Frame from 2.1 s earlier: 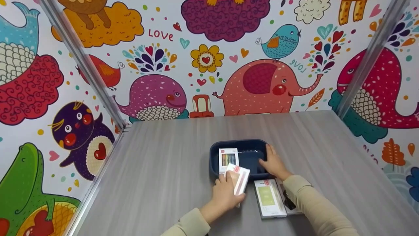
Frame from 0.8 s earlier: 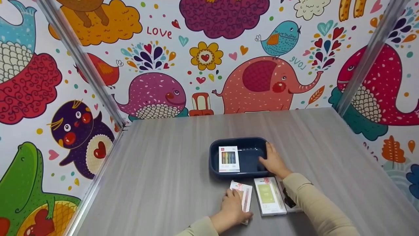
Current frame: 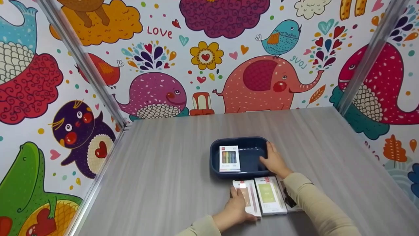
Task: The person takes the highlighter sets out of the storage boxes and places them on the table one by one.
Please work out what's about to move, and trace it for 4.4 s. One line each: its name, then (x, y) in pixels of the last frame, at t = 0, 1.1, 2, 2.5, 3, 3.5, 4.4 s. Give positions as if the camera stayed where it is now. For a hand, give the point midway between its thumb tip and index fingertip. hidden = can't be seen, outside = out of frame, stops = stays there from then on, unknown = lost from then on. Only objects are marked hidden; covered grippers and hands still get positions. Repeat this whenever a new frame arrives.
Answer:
left hand: (247, 206) (248, 201) (236, 155) (239, 159) stops

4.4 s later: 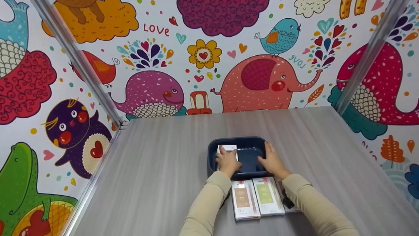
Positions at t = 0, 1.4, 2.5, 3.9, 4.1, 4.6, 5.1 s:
white box of multicolored highlighters: (227, 158) (228, 152) (222, 151) (213, 168) (214, 172) (213, 184) (216, 195)
left hand: (238, 160) (239, 154) (234, 152) (223, 174) (224, 179) (223, 190) (224, 202)

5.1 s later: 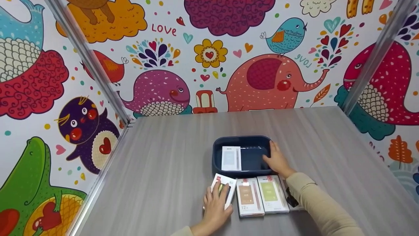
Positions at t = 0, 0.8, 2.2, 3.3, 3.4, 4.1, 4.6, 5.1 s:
left hand: (229, 198) (229, 203) (232, 209) (233, 209) (232, 209) (235, 194) (241, 162) (241, 154)

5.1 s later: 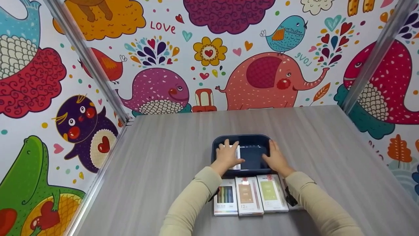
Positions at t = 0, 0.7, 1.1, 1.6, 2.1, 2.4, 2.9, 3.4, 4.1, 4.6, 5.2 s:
highlighter box with pale blue label: (230, 157) (231, 157) (231, 157) (231, 157) (231, 157) (230, 156) (231, 152) (228, 149) (216, 150) (204, 153) (197, 161)
left hand: (240, 153) (239, 156) (239, 158) (239, 159) (239, 158) (238, 157) (238, 151) (237, 147) (223, 149) (210, 152) (203, 161)

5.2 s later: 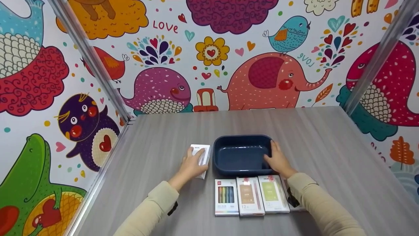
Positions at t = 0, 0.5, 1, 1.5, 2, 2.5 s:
highlighter box with pale blue label: (198, 161) (196, 174) (195, 185) (196, 190) (201, 195) (204, 196)
left hand: (205, 161) (202, 174) (201, 184) (203, 190) (209, 195) (213, 196)

